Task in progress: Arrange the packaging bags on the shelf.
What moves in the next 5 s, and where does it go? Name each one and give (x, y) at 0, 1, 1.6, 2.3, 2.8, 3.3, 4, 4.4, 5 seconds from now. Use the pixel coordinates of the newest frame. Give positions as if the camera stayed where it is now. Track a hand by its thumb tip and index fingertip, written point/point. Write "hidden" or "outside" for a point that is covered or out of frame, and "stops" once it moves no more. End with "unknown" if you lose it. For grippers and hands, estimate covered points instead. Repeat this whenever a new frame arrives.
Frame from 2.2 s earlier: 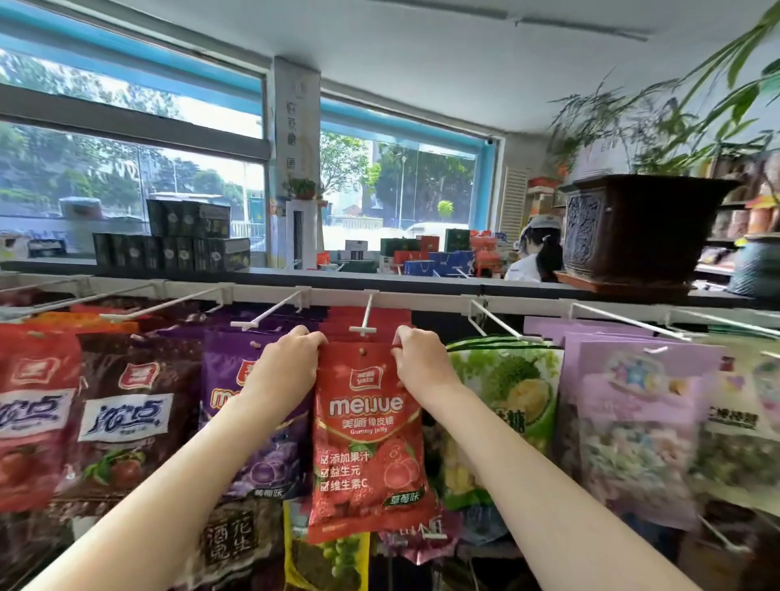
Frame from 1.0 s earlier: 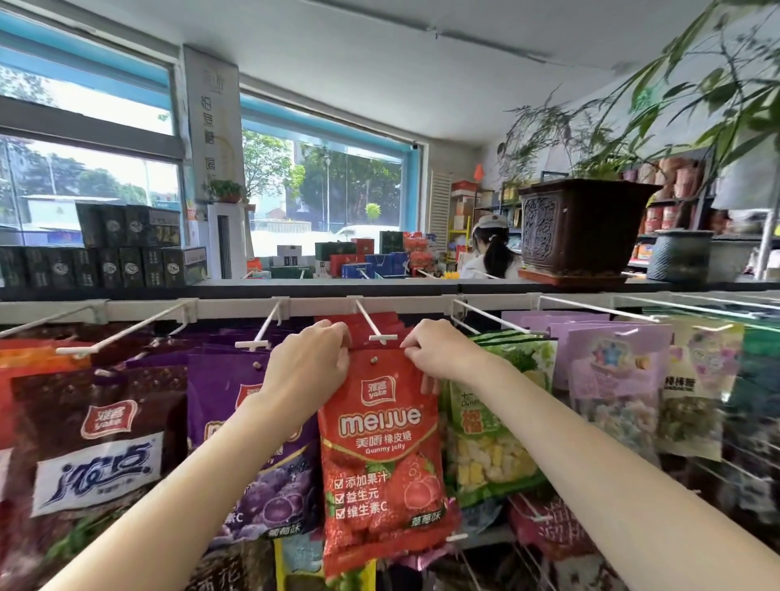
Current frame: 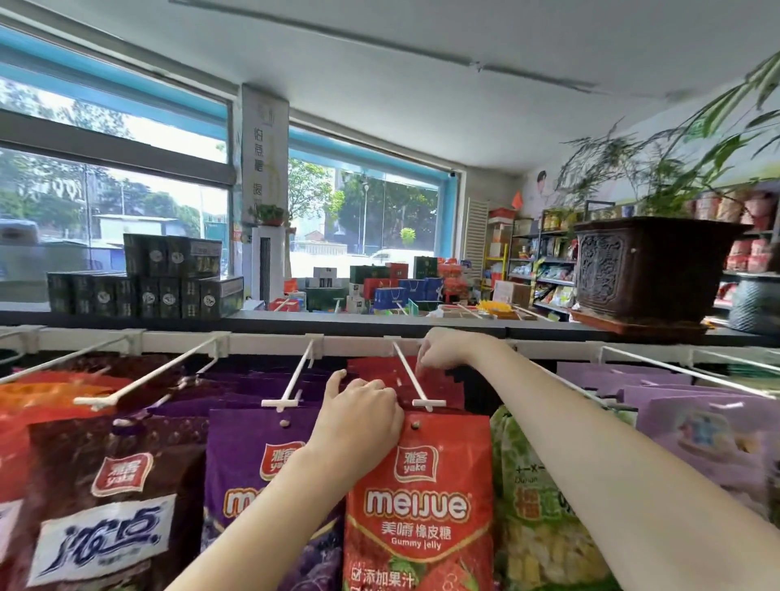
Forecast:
red strawberry gummy bag: (420, 518) (418, 507) (417, 518) (432, 529) (414, 525) (412, 518) (415, 520) (411, 519) (415, 513)
left hand: (395, 394)/(389, 409) (408, 403)/(438, 384) (397, 387)/(417, 354) (378, 422)/(373, 402) (374, 541)/(358, 481) outside/(358, 573) outside outside outside
right hand: (417, 371)/(418, 372) (426, 361)/(412, 364) (432, 338)/(413, 340) (441, 445)/(435, 392) (415, 566)/(447, 463) outside/(439, 510) outside outside (480, 589)/outside

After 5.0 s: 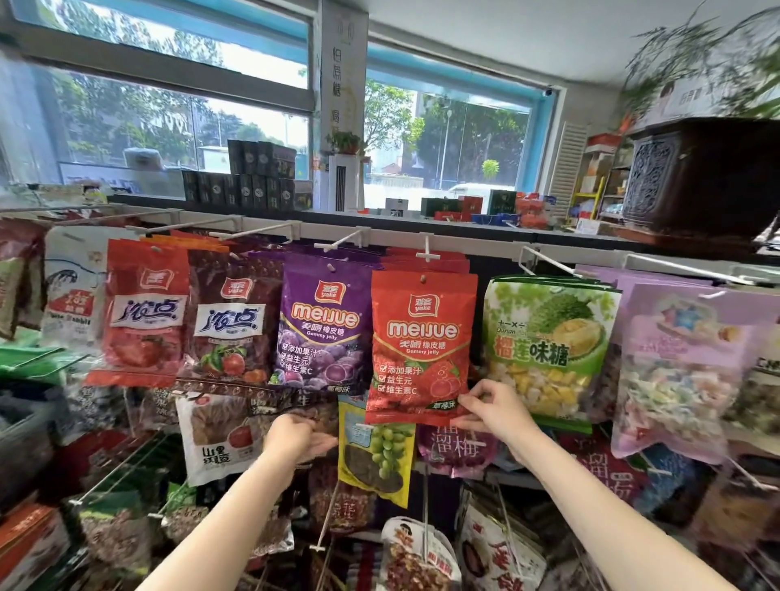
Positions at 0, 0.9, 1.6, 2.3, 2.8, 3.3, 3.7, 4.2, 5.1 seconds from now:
green durian candy bag: (546, 351) (546, 351) (546, 351) (545, 350) (539, 351) (547, 355) (541, 359) (541, 361) (521, 350)
left hand: (304, 432)/(317, 425) (282, 381)/(285, 385) (284, 399)/(280, 401) (511, 387)/(493, 345) (522, 296)/(535, 263) (540, 297)/(527, 290) (556, 291)/(549, 277) (557, 295)/(554, 272) (687, 301)/(683, 269)
right hand: (457, 394)/(463, 401) (358, 403)/(363, 385) (381, 415)/(387, 432) (576, 372)/(590, 364) (580, 293)/(573, 291) (568, 291)/(560, 298) (568, 276)/(561, 285) (568, 280)/(568, 296) (729, 298)/(713, 294)

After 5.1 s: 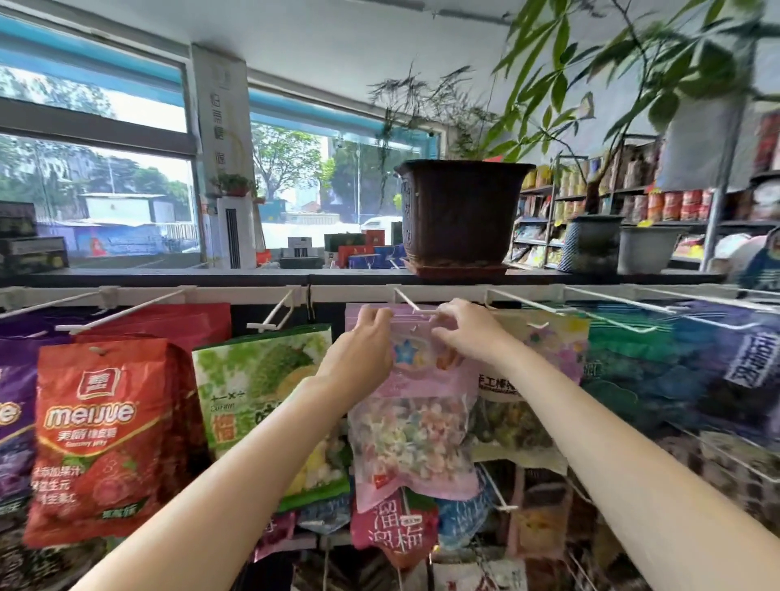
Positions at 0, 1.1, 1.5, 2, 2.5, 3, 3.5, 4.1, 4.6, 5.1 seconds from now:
pink star candy bag: (414, 408) (412, 408) (419, 396) (412, 392) (423, 409) (405, 406) (411, 411) stops
left hand: (386, 339)/(388, 306) (392, 297)/(402, 303) (387, 306)/(399, 314) (390, 302)/(396, 310) (386, 311)/(393, 294) (356, 472)/(334, 444) (364, 483)/(366, 495) (382, 449)/(365, 430) (353, 474)/(362, 484) (257, 501)/(260, 473)
right hand: (432, 329)/(427, 325) (424, 315)/(431, 319) (420, 302)/(419, 314) (398, 286)/(400, 307) (407, 283)/(409, 290) (457, 480)/(478, 451) (456, 487)/(460, 482) (448, 494)/(446, 465) (452, 440)/(454, 449) (329, 495)/(333, 488)

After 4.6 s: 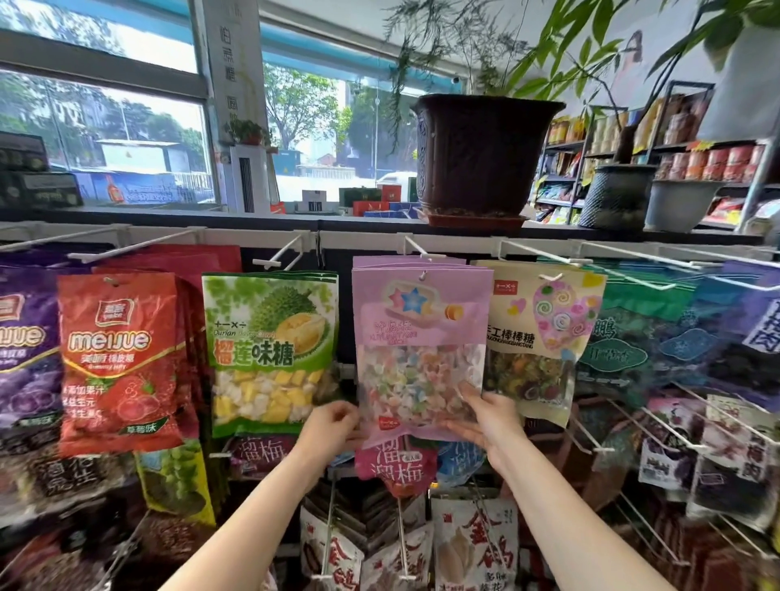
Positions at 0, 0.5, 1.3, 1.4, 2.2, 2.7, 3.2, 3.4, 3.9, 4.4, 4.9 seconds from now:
green durian candy bag: (269, 355) (286, 354) (288, 355) (280, 355) stops
cream lollipop bag: (539, 341) (539, 341) (539, 341) (539, 341) (539, 341) (551, 337) (556, 344) (550, 342) (540, 349) (545, 354) (550, 350)
left hand: (357, 411)/(366, 419) (266, 428)/(269, 404) (215, 428)/(212, 390) (219, 425)/(221, 388) (528, 337)/(520, 308) (541, 288)/(533, 260) (551, 284)/(538, 262) (571, 289)/(555, 258) (548, 283)/(533, 281) (551, 296)/(546, 261) (511, 409)/(512, 361)
right hand: (454, 385)/(456, 393) (333, 426)/(337, 421) (326, 413)/(330, 389) (332, 403)/(328, 385) (566, 294)/(557, 285) (567, 274)/(559, 278) (559, 260)/(563, 273) (555, 265)/(540, 270) (550, 262)/(531, 266) (557, 252)/(538, 261) (621, 279)/(593, 287)

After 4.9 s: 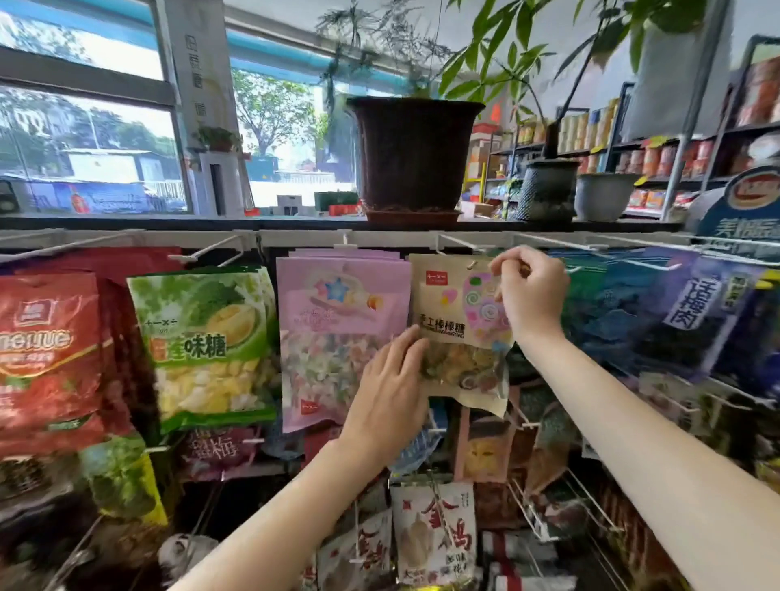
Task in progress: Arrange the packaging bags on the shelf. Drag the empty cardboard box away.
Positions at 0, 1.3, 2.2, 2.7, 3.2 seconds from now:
left hand: (419, 387)/(425, 344) outside outside outside outside
right hand: (516, 262)/(488, 270) outside outside outside unknown

